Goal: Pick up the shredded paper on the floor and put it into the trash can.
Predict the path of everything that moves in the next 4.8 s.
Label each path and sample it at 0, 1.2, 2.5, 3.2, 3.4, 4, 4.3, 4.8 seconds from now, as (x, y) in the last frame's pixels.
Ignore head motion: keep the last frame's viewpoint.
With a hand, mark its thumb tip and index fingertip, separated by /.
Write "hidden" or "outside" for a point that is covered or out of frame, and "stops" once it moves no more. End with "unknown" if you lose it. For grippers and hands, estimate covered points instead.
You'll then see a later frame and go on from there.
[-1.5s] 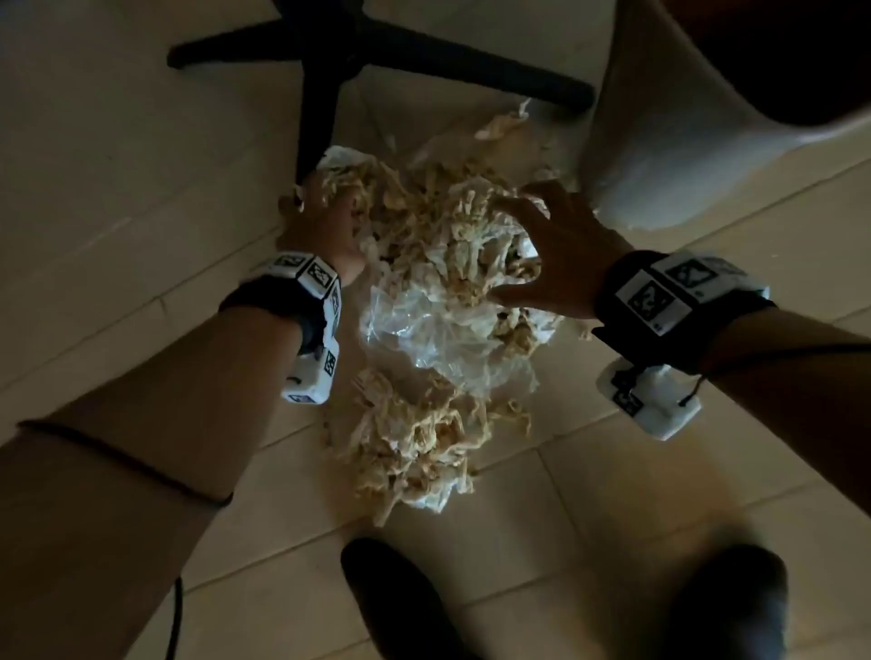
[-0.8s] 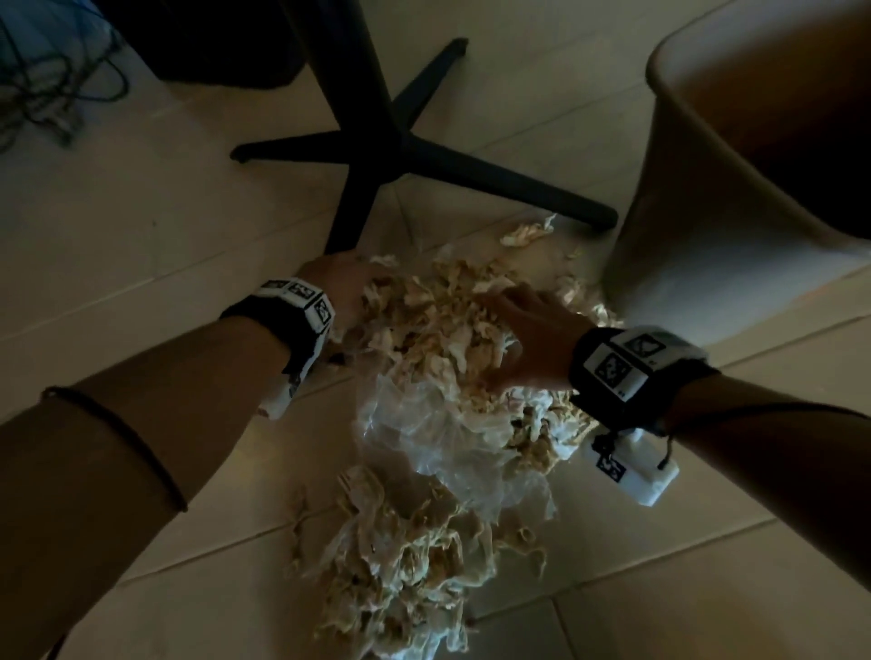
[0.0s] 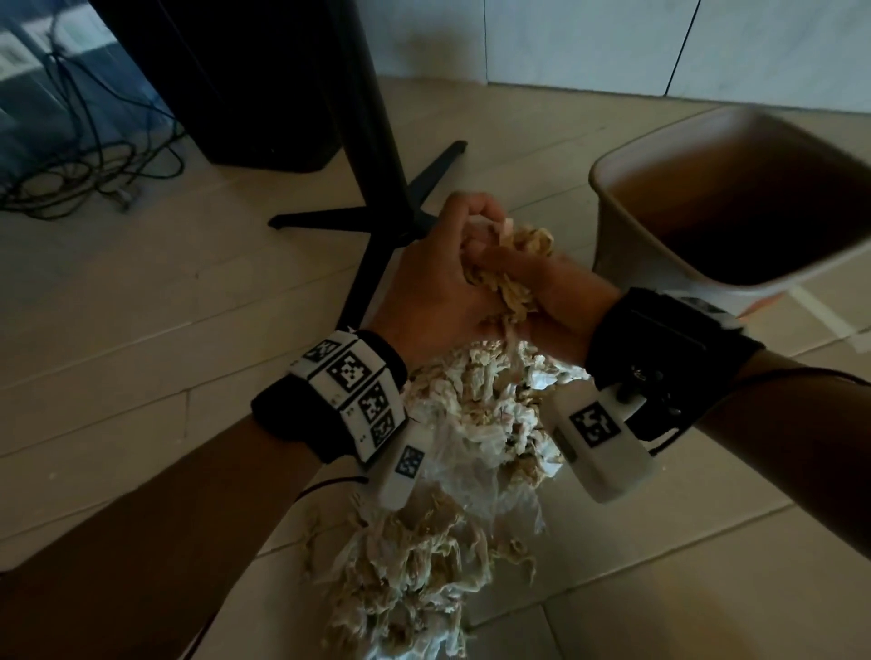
wad of tan and white shredded paper: hidden (510, 377) (554, 234) (574, 263) (571, 277) (659, 217) (773, 114) (701, 187)
clear plastic wrap with shredded paper: (463, 469) (463, 469) (463, 469) (463, 469) (463, 469) (463, 469) (463, 469) (496, 465)
left hand: (521, 293)/(501, 229) (482, 395)/(519, 369) (579, 267)/(558, 165) (562, 288)/(541, 277) (561, 276)/(538, 278) (594, 291)/(550, 225) (510, 396)/(492, 330) (471, 432)/(551, 406)
right hand: (471, 254)/(449, 254) (640, 188)/(674, 150) (550, 192)/(522, 189) (577, 240)/(575, 224) (542, 241)/(525, 262) (613, 223)/(624, 201) (728, 132)/(742, 97) (671, 207)/(696, 150)

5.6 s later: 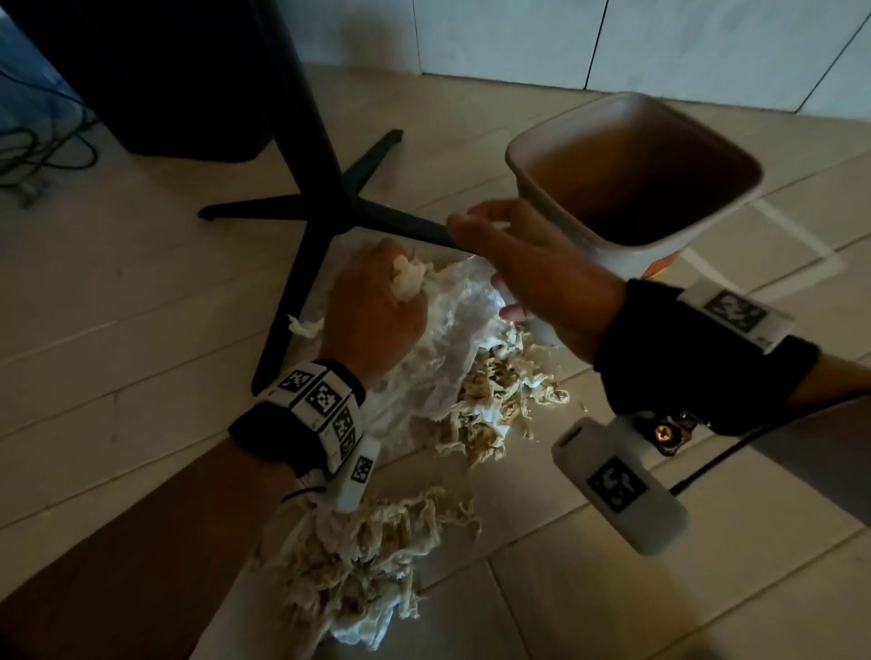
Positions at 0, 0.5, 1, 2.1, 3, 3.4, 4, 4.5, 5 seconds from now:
clear plastic wrap with shredded paper: (433, 327) hidden (550, 220) (628, 188) (615, 184) hidden hidden hidden hidden
cardboard tube with shredded paper: hidden hidden hidden (473, 343) (473, 343) (473, 343) (473, 343) (471, 364) (491, 332)
left hand: (418, 288)/(406, 274) (496, 254)/(477, 231) (525, 320)/(484, 206) (500, 247)/(452, 187) (441, 305)/(435, 288) (467, 281)/(453, 258) (530, 363)/(511, 305) (491, 348)/(487, 326) (494, 317)/(505, 298)
right hand: (451, 214)/(460, 213) (466, 208)/(424, 247) (504, 185)/(488, 184) (524, 146)/(515, 153) (578, 202)/(597, 150) unknown

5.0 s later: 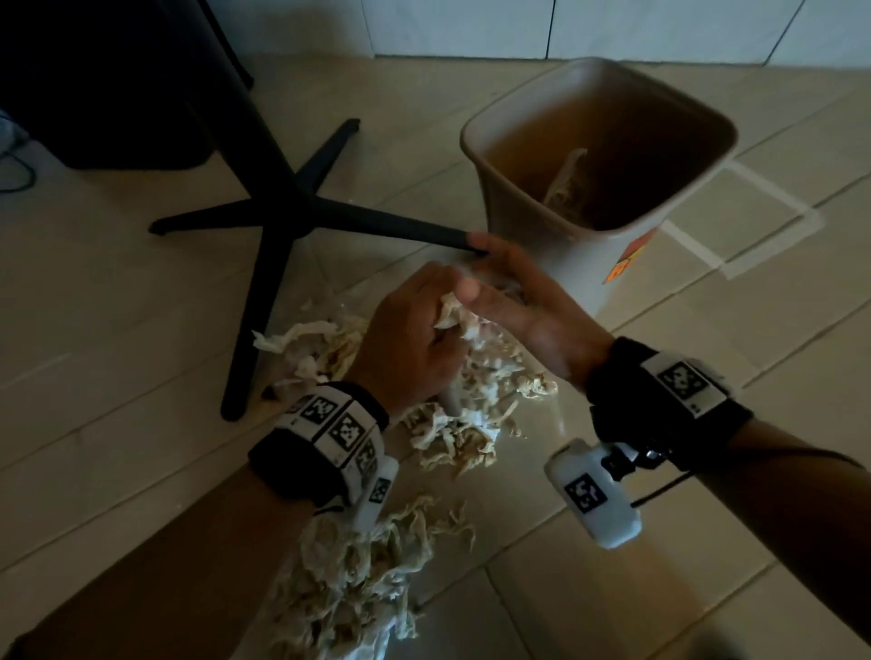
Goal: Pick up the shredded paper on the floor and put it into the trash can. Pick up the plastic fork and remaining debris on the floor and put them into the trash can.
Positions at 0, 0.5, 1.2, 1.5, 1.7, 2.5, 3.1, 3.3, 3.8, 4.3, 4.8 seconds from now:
cardboard tube with shredded paper: (456, 340) (508, 340) (546, 242) (602, 43) (588, 60) (585, 166) (584, 215) stops
pink and clear wrapper with shredded paper: hidden hidden (444, 368) (444, 368) (444, 368) (444, 368) (444, 368) (444, 368) (466, 396) (468, 430) (440, 380)
left hand: (460, 321)/(469, 299) (516, 339)/(506, 302) (481, 370)/(450, 288) (426, 359)/(416, 317) (408, 357)/(396, 322) (352, 331)/(327, 294) (410, 312)/(379, 292) (459, 342)/(435, 306) (470, 415)/(474, 370) (473, 429)/(476, 415) (436, 324)/(434, 349)
right hand: (451, 285)/(461, 240) (469, 313)/(443, 317) (538, 187)/(516, 230) outside outside (451, 241)/(433, 219) (511, 402)/(517, 362) (502, 392)/(498, 366) (511, 413)/(492, 376) (508, 427)/(500, 404) (494, 357)/(464, 392)

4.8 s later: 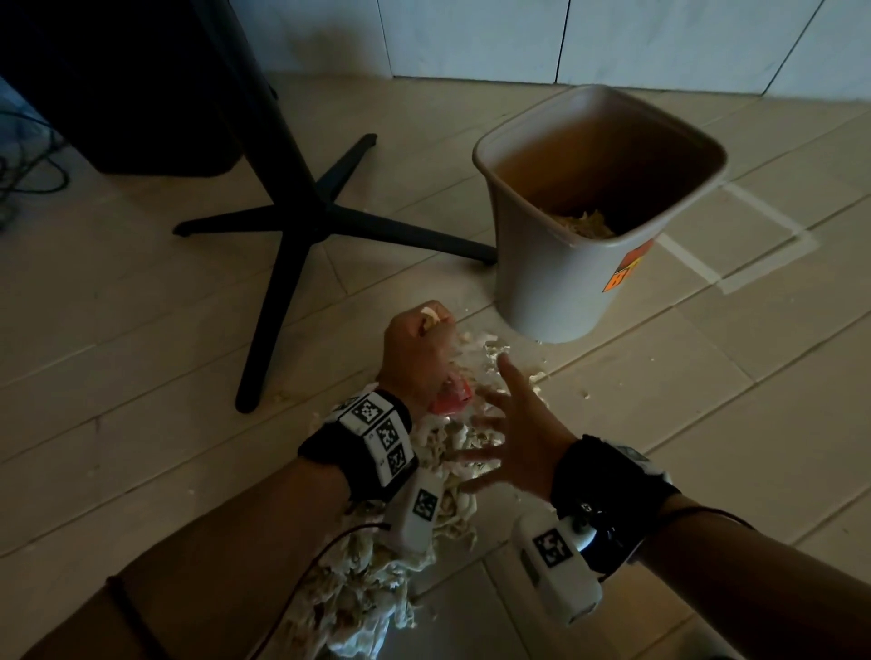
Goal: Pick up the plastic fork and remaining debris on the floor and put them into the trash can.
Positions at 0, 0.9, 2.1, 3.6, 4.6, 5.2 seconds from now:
pink and clear wrapper with shredded paper: (446, 374) (497, 397) (497, 412) (522, 392) (519, 389) (504, 385)
left hand: (445, 322)/(442, 345) (500, 377)/(501, 362) (520, 420)/(507, 387) (522, 394)/(525, 372) (519, 388)/(516, 363) (498, 389)/(490, 365)
right hand: (498, 355)/(468, 390) (495, 355)/(475, 373) (474, 357)/(472, 375) (521, 361)/(505, 377) (524, 310)/(513, 322) (491, 391)/(497, 373)

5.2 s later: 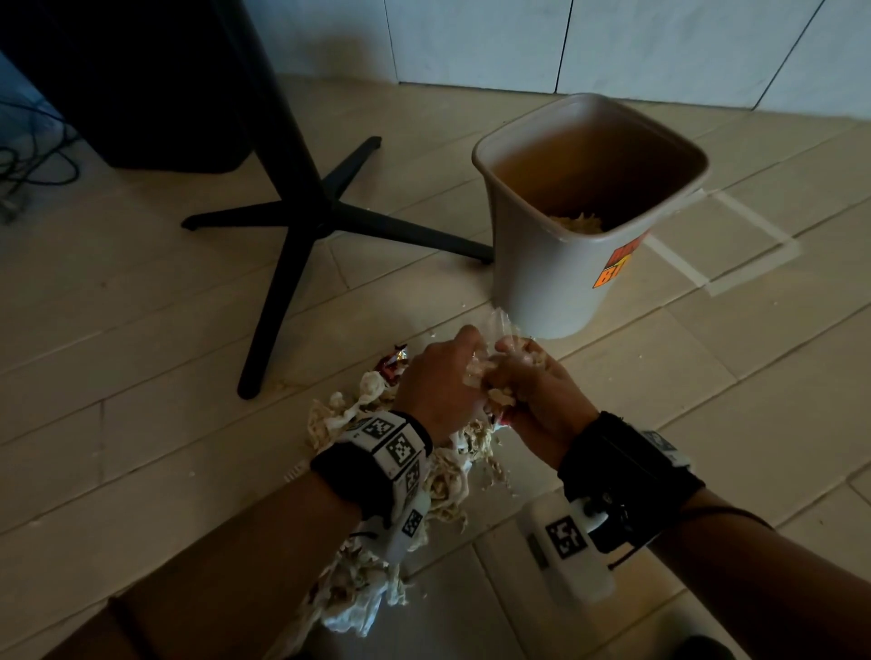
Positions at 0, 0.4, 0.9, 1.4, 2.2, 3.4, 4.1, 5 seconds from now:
pink and clear wrapper with shredded paper: (495, 370) (508, 369) (524, 384) (530, 369) (578, 153) (586, 187) stops
shredded paper with red foil wrapper: (378, 388) (378, 388) (378, 388) (378, 388) (405, 384) (444, 383) (484, 363) (533, 350)
left hand: (490, 376)/(483, 353) (506, 380)/(509, 319) (503, 355)/(516, 340) (541, 391)/(520, 350) (440, 403)/(413, 352) (445, 381)/(456, 355) (482, 340)/(498, 337) (484, 340)/(505, 304)
right hand: (483, 375)/(489, 358) (527, 359)/(526, 349) (524, 367)/(522, 357) (541, 321)/(542, 323) (554, 103)/(578, 79) (484, 293)/(472, 283) (461, 422)/(476, 301) (529, 347)/(513, 349)

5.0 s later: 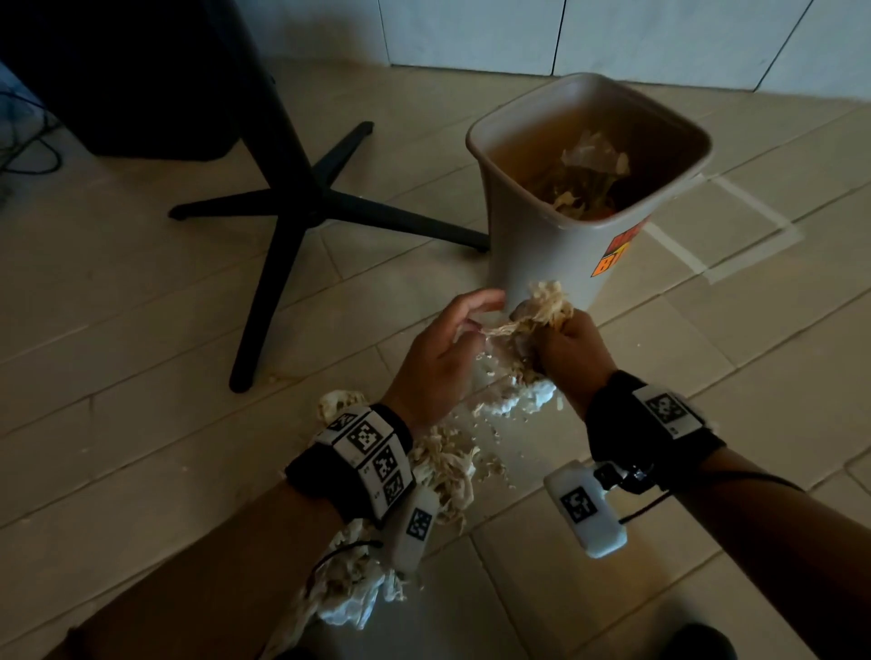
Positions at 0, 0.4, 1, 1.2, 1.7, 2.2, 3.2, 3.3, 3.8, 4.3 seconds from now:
shredded paper with red foil wrapper: (531, 340) (599, 176) (583, 127) (560, 136) (574, 184) stops
handful of tan paper shreds: (442, 469) (442, 469) (442, 469) (442, 469) (410, 470) (421, 468) (499, 387) (512, 389) (499, 407) (548, 345)
left hand: (480, 330)/(501, 293) (429, 353)/(455, 342) (409, 366)/(420, 366) (377, 372)/(384, 363) (426, 449)/(379, 388) (421, 461)/(417, 426) (477, 376)/(483, 349) (491, 390)/(498, 359) (492, 405)/(496, 351) (466, 388)/(471, 329)
right hand: (526, 337)/(509, 339) (574, 187)/(558, 159) (556, 87)/(571, 84) (537, 158)/(564, 127) (524, 184)/(535, 128) (477, 273)/(464, 246) (499, 337)/(443, 366) (501, 333)/(447, 369) (478, 346)/(446, 375) (533, 278)/(517, 309)

